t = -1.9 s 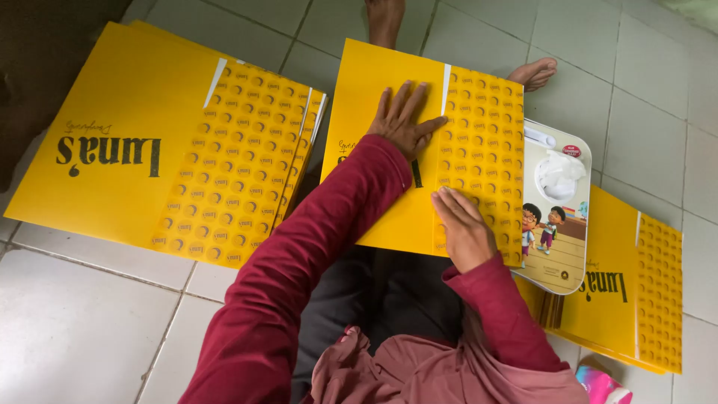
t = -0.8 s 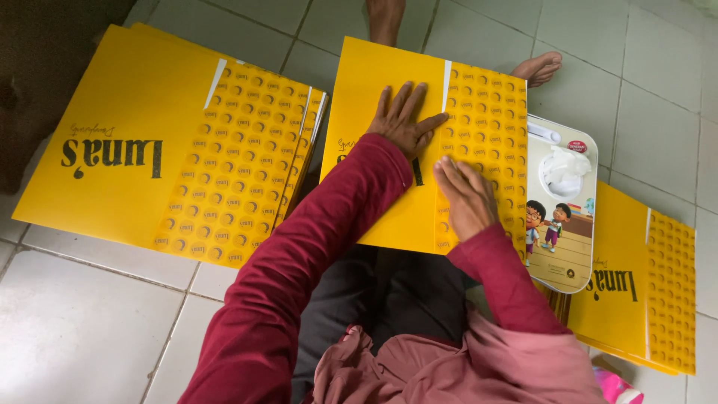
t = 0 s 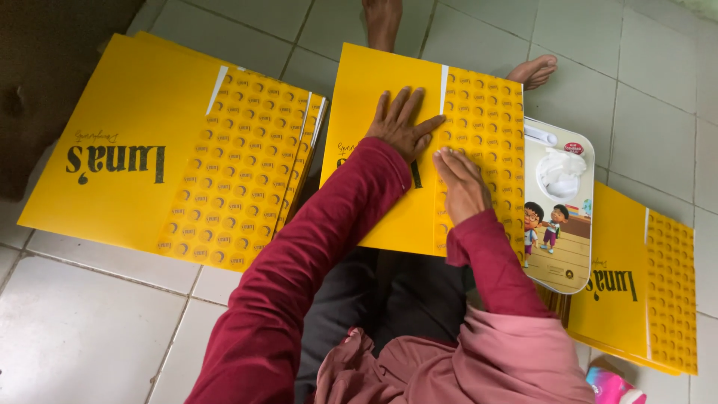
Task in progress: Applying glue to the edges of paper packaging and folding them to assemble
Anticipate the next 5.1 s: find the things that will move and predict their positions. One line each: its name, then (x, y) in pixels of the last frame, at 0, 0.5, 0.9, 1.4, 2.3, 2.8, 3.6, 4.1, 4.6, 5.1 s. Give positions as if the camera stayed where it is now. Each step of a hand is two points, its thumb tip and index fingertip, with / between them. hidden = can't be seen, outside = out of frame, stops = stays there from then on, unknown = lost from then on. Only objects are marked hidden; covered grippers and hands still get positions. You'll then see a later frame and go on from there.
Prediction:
left hand: (430, 137)/(440, 119) (429, 139)/(437, 111) (428, 139)/(437, 112) (430, 139)/(440, 121) (441, 154)/(442, 120) (442, 154)/(442, 120) (432, 140)/(440, 122) stops
right hand: (453, 180)/(438, 156) (451, 185)/(437, 166) (456, 162)/(436, 143) (446, 255)/(432, 236) (444, 245)/(432, 230) (443, 262)/(431, 249) (444, 247)/(432, 230) (448, 146)/(439, 126) (447, 212)/(434, 194) (442, 194)/(431, 178)

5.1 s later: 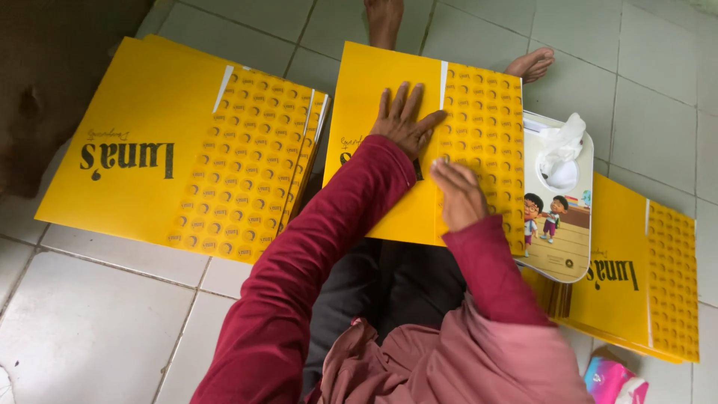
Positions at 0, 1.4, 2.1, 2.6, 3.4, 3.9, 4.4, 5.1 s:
small white tissue wad: hidden hidden hidden (452, 221) (446, 171) (446, 192) (446, 212) (440, 110)
left hand: (431, 132)/(440, 112) (441, 132)/(440, 106) (429, 130)/(438, 102) (428, 132)/(430, 100) (423, 130)/(426, 98) stops
right hand: (444, 187)/(433, 171) (451, 215)/(435, 195) (446, 161)/(430, 143) (454, 247)/(436, 228) (435, 201)/(429, 173) (439, 157)/(432, 133) (452, 234)/(434, 219) (437, 134)/(424, 110)

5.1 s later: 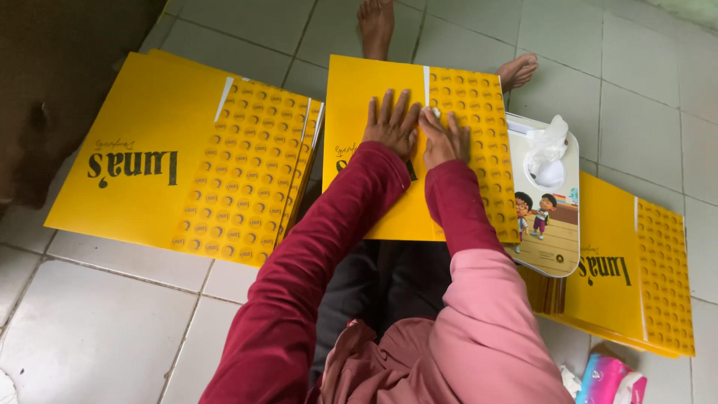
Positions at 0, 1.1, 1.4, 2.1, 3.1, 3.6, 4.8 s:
yellow Luna's paper box: (417, 148) (415, 146) (416, 145) (417, 155) (229, 153) (203, 157) (203, 157)
small white tissue wad: (434, 113) (435, 112) (440, 227) (563, 166) hidden hidden hidden
left hand: (415, 132)/(417, 106) (407, 169)/(404, 136) (409, 168)/(409, 134) (397, 271)/(401, 267) (116, 241)/(122, 239) (80, 240)/(52, 240) (507, 344)/(498, 333)
right hand: (432, 137)/(419, 114) (431, 141)/(423, 111) (441, 245)/(434, 234) (564, 181)/(572, 161) (323, 243)/(335, 211) (401, 334)/(417, 303) (548, 345)/(545, 340)

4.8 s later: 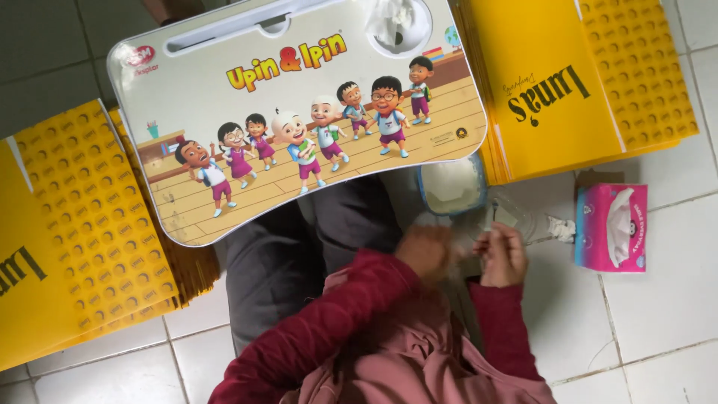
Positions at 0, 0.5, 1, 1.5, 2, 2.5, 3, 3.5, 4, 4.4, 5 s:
yellow Luna's paper box: (578, 67) (578, 67) (591, 64) (609, 118) (327, 117) (279, 132) (274, 138) (259, 125) (270, 131) stops
thin glue applicator stick: (492, 219) (496, 226) (500, 232) (500, 232) (500, 232) (500, 232) (500, 232) (500, 232) (503, 228) (505, 227) (525, 219)
clear plastic lid: (494, 224) (510, 228) stops
right hand: (501, 228)/(500, 222) (620, 129)/(626, 113) (550, 173)/(550, 129) (620, 188)/(630, 151) (223, 315)/(153, 311) (346, 244)/(336, 197) (350, 243)/(350, 199) (357, 239)/(362, 200) (501, 243)/(508, 247) (510, 247)/(507, 245) (560, 223)/(554, 225)

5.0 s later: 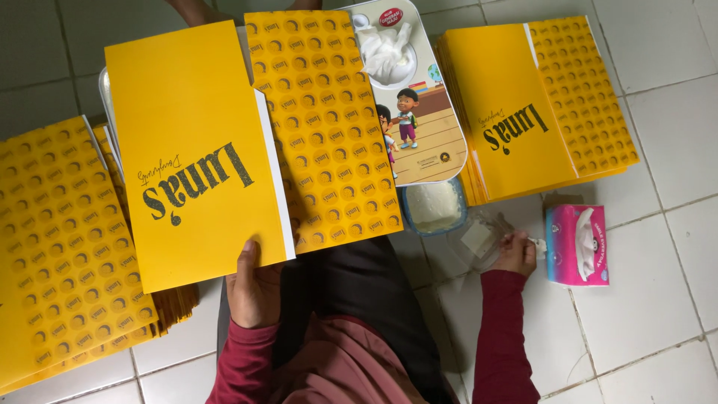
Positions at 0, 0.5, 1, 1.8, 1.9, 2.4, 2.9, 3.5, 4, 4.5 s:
yellow Luna's paper box: (252, 146) (252, 141) (250, 136) (250, 142) (250, 142) (250, 143) (236, 143) (220, 145) stops
thin glue applicator stick: (491, 231) (458, 205) (436, 199) (450, 195) (455, 195) (466, 209) (329, 243) (295, 197) (298, 243) (291, 222)
left hand: (250, 246)/(240, 222) (245, 240)/(244, 224) (245, 238)/(245, 229) (248, 239)/(247, 230) (249, 239)/(248, 230) (263, 240)/(257, 224) (265, 243)/(267, 223) (254, 238)/(264, 230) stops
right hand: (522, 233)/(518, 236) (480, 203)/(477, 203) (442, 196)/(443, 195) (472, 187)/(466, 194) (482, 185)/(475, 192) (495, 196)/(489, 200) (356, 230)/(356, 232) (310, 182)/(311, 186) (312, 226)/(310, 233) (304, 211)/(304, 216)

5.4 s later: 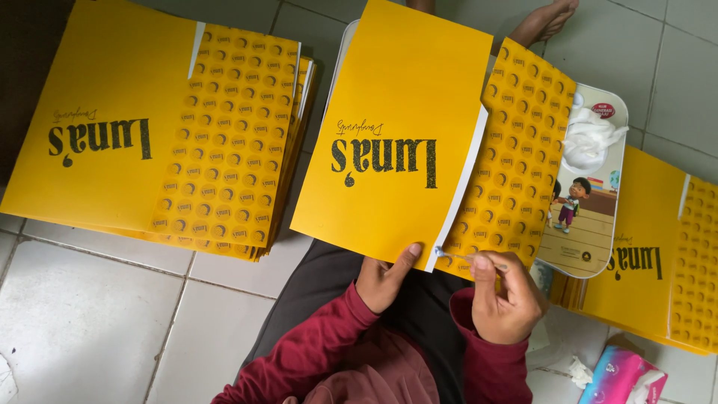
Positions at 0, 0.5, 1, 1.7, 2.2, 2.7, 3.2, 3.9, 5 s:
thin glue applicator stick: (460, 256) (482, 189) (478, 205) (477, 214) (479, 200) (622, 311) (530, 277) (567, 303) (518, 169)
left hand: (419, 239)/(423, 233) (418, 239)/(424, 232) (418, 241)/(425, 236) (416, 244)/(424, 240) (420, 242)/(427, 240) (406, 242)/(414, 216) (402, 225)/(391, 209) (408, 240)/(393, 220) (422, 247)/(423, 226)
right hand: (486, 249)/(473, 257) (509, 188)/(496, 194) (501, 206)/(486, 210) (503, 219)/(482, 221) (507, 200)/(486, 202) (663, 340)/(652, 341) (544, 281)/(540, 279) (601, 313)/(588, 312) (572, 162)/(556, 170)

